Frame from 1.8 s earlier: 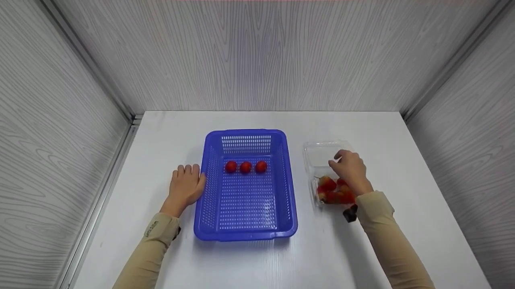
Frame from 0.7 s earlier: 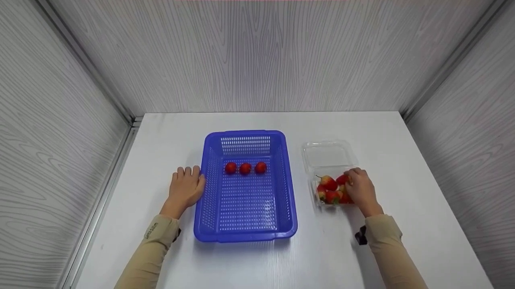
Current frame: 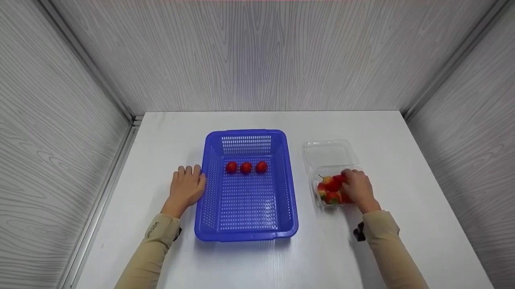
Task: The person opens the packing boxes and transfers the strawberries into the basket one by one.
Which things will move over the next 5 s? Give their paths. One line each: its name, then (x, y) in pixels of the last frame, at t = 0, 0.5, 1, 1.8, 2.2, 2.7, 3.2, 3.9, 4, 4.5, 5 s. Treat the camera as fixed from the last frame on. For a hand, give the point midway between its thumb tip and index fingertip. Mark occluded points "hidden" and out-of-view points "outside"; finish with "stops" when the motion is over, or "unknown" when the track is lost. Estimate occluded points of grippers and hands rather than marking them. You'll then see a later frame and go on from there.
red and yellow strawberry: (340, 180) (341, 179) (345, 175) (333, 168) (317, 165) (287, 164) (260, 170) (243, 175) (241, 176) (233, 180) (232, 182)
right hand: (340, 174) (339, 175) (340, 174) (330, 166) (313, 163) (282, 161) (256, 167) (240, 173) (239, 174) (232, 177) (230, 180)

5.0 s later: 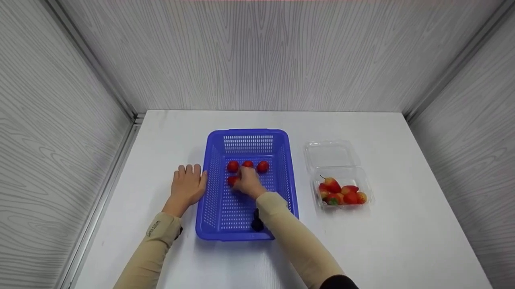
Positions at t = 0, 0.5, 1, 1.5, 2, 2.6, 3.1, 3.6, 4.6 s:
right hand: (231, 179) (232, 179) (230, 180) (229, 179) (240, 172) (284, 149) (317, 152) (329, 169) (323, 177)

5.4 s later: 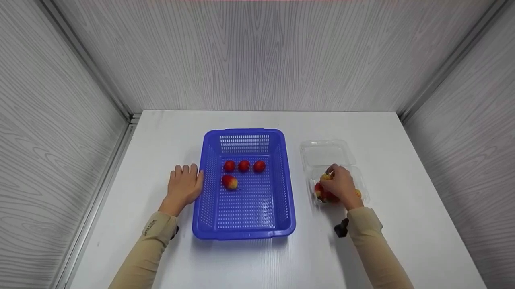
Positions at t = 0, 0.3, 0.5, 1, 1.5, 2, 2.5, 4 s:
red and yellow strawberry: (327, 178) (327, 176) (328, 177) (328, 174) (317, 169) (294, 167) (271, 169) (250, 180)
right hand: (321, 173) (320, 171) (322, 173) (321, 167) (315, 159) (294, 156) (270, 159) (246, 176)

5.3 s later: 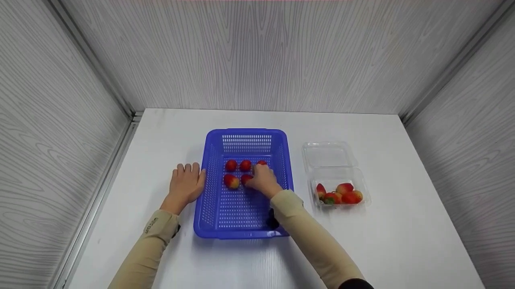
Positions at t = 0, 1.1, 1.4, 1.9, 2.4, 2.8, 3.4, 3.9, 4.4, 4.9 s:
red and yellow strawberry with green leaves: (321, 191) (321, 191) (321, 191) (321, 191) (322, 190) (322, 186) (322, 185) (321, 182) (322, 179) (326, 175)
right hand: (247, 176) (288, 159) (312, 163) (327, 178) (320, 181) (316, 181) (315, 179) (316, 180) (317, 175) (321, 171)

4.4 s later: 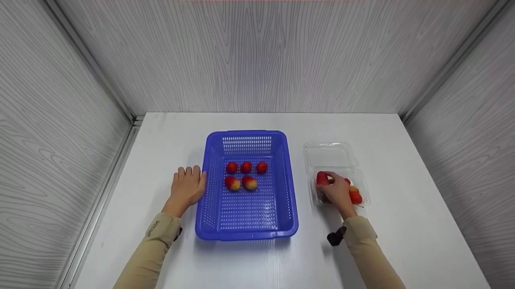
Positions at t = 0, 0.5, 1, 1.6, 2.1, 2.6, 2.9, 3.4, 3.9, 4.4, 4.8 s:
red and yellow strawberry with green leaves: (323, 179) (326, 175) (320, 171) (291, 166) (273, 168) (266, 172) (265, 175) (264, 180) stops
right hand: (317, 175) (322, 171) (317, 169) (288, 164) (270, 166) (266, 172) (264, 173) (262, 177) stops

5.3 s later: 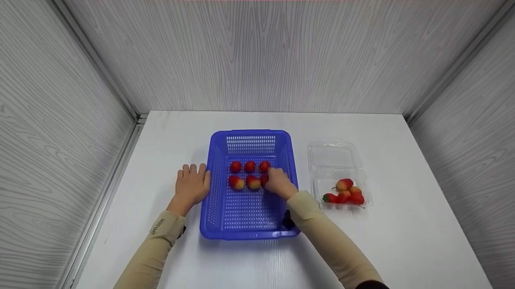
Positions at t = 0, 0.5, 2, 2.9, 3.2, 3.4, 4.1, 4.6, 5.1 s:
red and yellow strawberry with thin stem: (344, 185) (344, 185) hidden (343, 184) (341, 184) (339, 183) (335, 182) stops
right hand: (265, 177) (265, 175) (331, 167) (347, 179) (342, 180) (342, 182) (336, 179) (327, 179) (326, 179)

